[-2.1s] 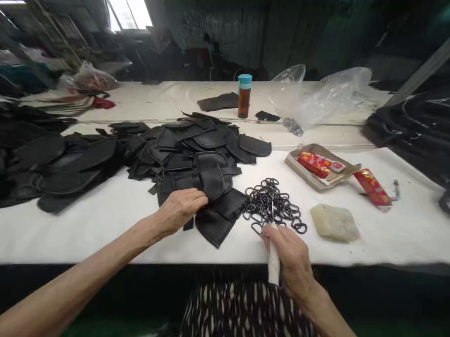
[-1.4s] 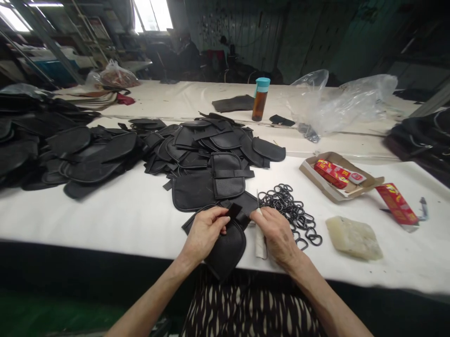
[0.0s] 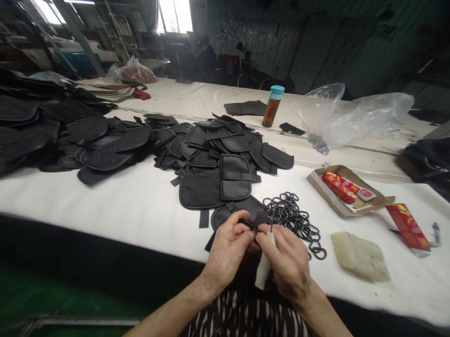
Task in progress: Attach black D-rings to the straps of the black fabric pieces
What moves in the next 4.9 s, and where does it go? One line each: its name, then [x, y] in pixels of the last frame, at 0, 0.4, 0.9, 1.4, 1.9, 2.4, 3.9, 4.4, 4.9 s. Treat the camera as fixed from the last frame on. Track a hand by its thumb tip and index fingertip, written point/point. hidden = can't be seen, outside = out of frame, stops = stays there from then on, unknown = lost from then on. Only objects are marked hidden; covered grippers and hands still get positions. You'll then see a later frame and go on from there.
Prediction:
awl with white wrapped handle: [266, 262] [286, 251] [297, 248] [261, 316] [267, 275] [265, 273] [287, 242] [287, 242] [293, 246]
black fabric piece with strap: [246, 262] [255, 264] [258, 248] [251, 246] [251, 242] [250, 244] [247, 242] [247, 241] [251, 239]
black D-ring: [255, 227] [260, 230] hidden hidden hidden hidden [250, 246] [249, 244] [249, 242]
left hand: [256, 231]/[253, 218] [258, 233]/[258, 227] [251, 232]/[257, 262] [255, 240]/[258, 248] [251, 237]/[257, 249] [260, 246]/[261, 263] [253, 240]/[262, 256] [251, 239]/[260, 251] [250, 234]/[256, 245]
right hand: [263, 241]/[253, 238] [266, 234]/[274, 227] [269, 226]/[280, 226] [257, 284]/[246, 300] [263, 251]/[265, 252] [266, 253]/[266, 257] [266, 227]/[278, 229] [265, 226]/[278, 229] [272, 228]/[282, 231]

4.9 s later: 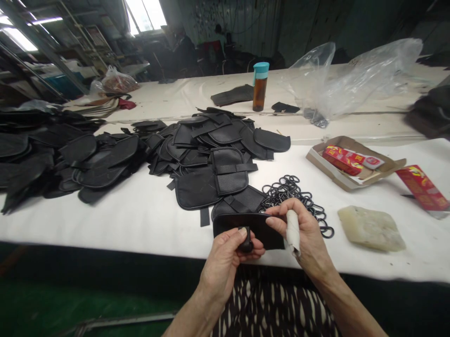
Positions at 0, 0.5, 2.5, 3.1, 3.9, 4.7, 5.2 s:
awl with white wrapped handle: [292, 232] [294, 232] outside [325, 252] [325, 278] [389, 290] [378, 272]
black fabric piece with strap: [250, 231] [253, 230] [260, 223] [254, 225] [250, 226] [251, 231] [175, 192]
black D-ring: [247, 235] [248, 234] [259, 230] [257, 231] [253, 232] [254, 235] [180, 205]
left hand: [248, 226]/[255, 236] [249, 227]/[254, 235] [259, 226]/[266, 229] [258, 227]/[266, 230] [255, 224]/[262, 233] [252, 226]/[258, 235] [175, 197]/[183, 191]
right hand: [269, 217]/[281, 218] [271, 217]/[283, 218] [383, 245]/[389, 263] [287, 233]/[289, 241] [279, 255]/[285, 265] [371, 279]/[346, 263] [330, 250]/[334, 243]

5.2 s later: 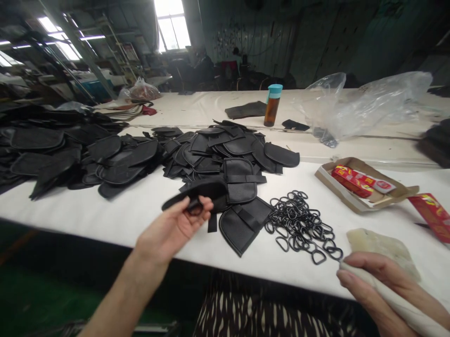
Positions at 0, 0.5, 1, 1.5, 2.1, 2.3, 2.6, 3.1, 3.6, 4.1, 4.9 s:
awl with white wrapped handle: [390, 297] [379, 292] [354, 292] [270, 270] [277, 248] [258, 241] [272, 243] [304, 261] [380, 290] [283, 249] [289, 240]
black fabric piece with strap: [195, 195] [73, 156] hidden hidden hidden hidden hidden hidden hidden hidden hidden
black fabric piece with strap: [245, 223] [245, 222] [239, 232] [238, 230] [227, 228] [227, 228] [233, 253] [238, 256] [257, 257] [267, 276] [266, 275]
left hand: [190, 200]/[199, 194] [228, 207]/[236, 202] [234, 234]/[247, 236] [243, 226]/[236, 212] [221, 216]/[223, 207] [221, 213]/[220, 207] [231, 227]/[233, 223] [238, 223]/[239, 220] [251, 221]/[248, 224] [262, 233]/[263, 242] [267, 231]/[268, 240]
right hand: [340, 269]/[344, 263] [324, 263]/[331, 255] [309, 261]/[310, 256] [267, 249]/[259, 247] [277, 231]/[269, 231] [256, 227]/[252, 228] [269, 228]/[262, 229] [282, 240]/[284, 234] [346, 253]/[339, 251] [291, 235]/[279, 234] [283, 224]/[283, 222]

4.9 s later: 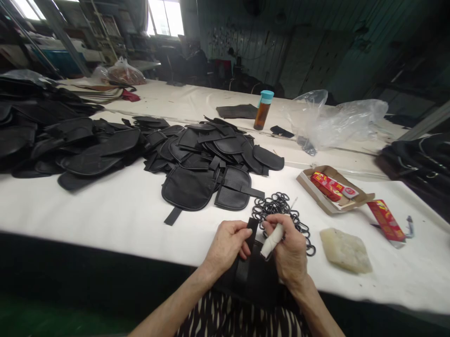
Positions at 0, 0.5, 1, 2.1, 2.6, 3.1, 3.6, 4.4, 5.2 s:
awl with white wrapped handle: [273, 240] [266, 248] [266, 249] [270, 252] [277, 246] [269, 242] [274, 232] [244, 316] [257, 277]
black fabric piece with strap: [250, 273] [245, 277] [246, 279] [245, 277] [247, 271] [248, 269] [251, 265] [244, 250] [237, 246]
black D-ring: [263, 226] [259, 224] [258, 226] [254, 226] [254, 226] [248, 229] [250, 227] hidden hidden
left hand: [253, 231]/[253, 240] [253, 235]/[255, 241] [252, 234]/[255, 243] [251, 231]/[254, 242] [248, 231]/[251, 219] [246, 233]/[246, 227] [245, 231]/[241, 220] [245, 244]/[249, 255] [236, 246]/[245, 254]
right hand: [268, 224]/[268, 222] [267, 236]/[257, 235] [265, 236]/[257, 240] [268, 239]/[259, 246] [268, 229]/[269, 232] [254, 229]/[261, 229] [254, 227]/[264, 224] [241, 293]/[233, 305] [248, 257]/[251, 261]

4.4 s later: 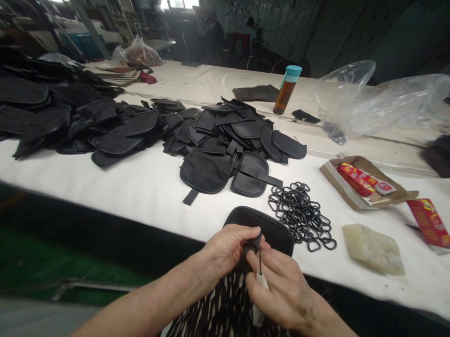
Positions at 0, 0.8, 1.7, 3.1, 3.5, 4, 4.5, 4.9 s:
awl with white wrapped handle: [260, 294] [273, 261] [272, 259] [294, 244] [293, 229] [295, 233] [406, 267] outside
black fabric piece with strap: [260, 234] [253, 230] [253, 230] [252, 230] [255, 219] [256, 221] [269, 219] [271, 214]
black D-ring: hidden hidden [258, 232] [251, 238] [253, 227] [254, 228] [268, 225] [269, 221]
left hand: [261, 229]/[265, 240] [253, 230]/[260, 238] [263, 233]/[267, 246] [253, 229]/[258, 241] [256, 219]/[260, 229] [256, 220]/[260, 226] [272, 217]/[274, 224] [272, 218]/[277, 219]
right hand: [257, 273]/[248, 283] [264, 241]/[267, 245] [266, 244]/[269, 251] [275, 220]/[285, 226] [277, 211]/[286, 218] [277, 213]/[287, 220] [373, 241]/[351, 228] [439, 263]/[424, 269]

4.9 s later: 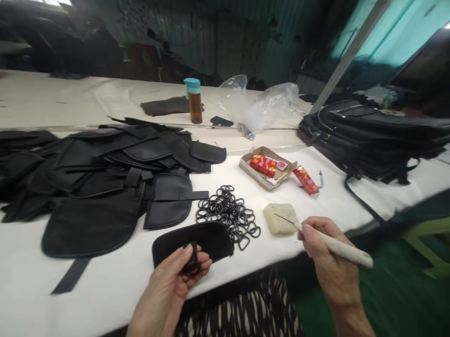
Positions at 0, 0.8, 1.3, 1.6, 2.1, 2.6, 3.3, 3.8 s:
awl with white wrapped handle: [330, 244] [319, 232] [342, 247] [307, 251] [251, 258] [243, 258] [256, 276] [264, 281]
black fabric piece with strap: [193, 245] [196, 243] [195, 246] [196, 252] [193, 253] stops
black D-ring: [192, 255] [197, 251] [195, 255] [195, 260] [194, 262] [194, 261] [190, 262] [190, 265]
left hand: [196, 248]/[200, 248] [199, 248]/[203, 244] [197, 252]/[201, 249] [197, 253]/[204, 253] [195, 256]/[205, 255] [193, 255]/[204, 254] [192, 252]/[196, 259] [191, 253]/[196, 260]
right hand: [305, 225]/[304, 231] [293, 219]/[298, 228] [302, 229]/[308, 236] unknown

